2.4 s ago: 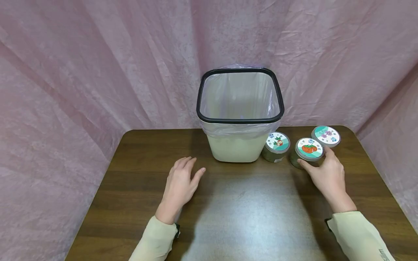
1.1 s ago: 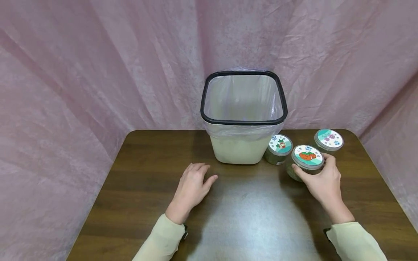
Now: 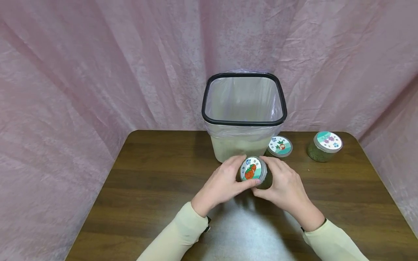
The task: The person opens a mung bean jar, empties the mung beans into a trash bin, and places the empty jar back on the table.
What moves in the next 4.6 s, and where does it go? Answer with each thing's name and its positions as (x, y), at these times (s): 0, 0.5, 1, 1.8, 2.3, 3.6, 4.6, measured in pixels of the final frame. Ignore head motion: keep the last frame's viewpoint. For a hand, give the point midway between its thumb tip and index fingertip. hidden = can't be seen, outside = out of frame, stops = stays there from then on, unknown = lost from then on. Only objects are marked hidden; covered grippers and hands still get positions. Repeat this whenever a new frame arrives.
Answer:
jar lid with orange fruit sticker: (252, 170) (244, 170) (242, 171) (245, 173) stops

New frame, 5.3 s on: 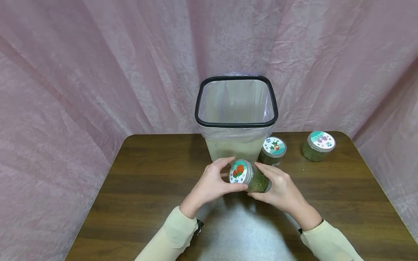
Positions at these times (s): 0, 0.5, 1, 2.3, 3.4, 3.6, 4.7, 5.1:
jar lid with orange fruit sticker: (240, 173) (239, 173) (238, 174) (232, 173) (203, 171) (202, 173) (199, 177) (199, 178)
left hand: (239, 171) (240, 173) (240, 172) (236, 170) (203, 169) (202, 170) (198, 177) (198, 179)
right hand: (250, 179) (250, 179) (249, 179) (251, 179) (258, 172) stops

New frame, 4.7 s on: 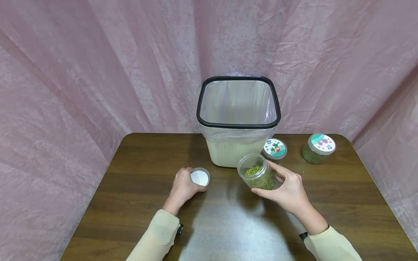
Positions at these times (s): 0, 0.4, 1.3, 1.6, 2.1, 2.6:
clear jar of mung beans: (257, 173) (257, 173) (261, 174) (263, 175) (266, 174) (271, 166)
left hand: (198, 178) (198, 180) (187, 146) (182, 114) (194, 95) (199, 100)
right hand: (258, 175) (257, 175) (261, 176) (264, 177) (267, 177) (272, 170)

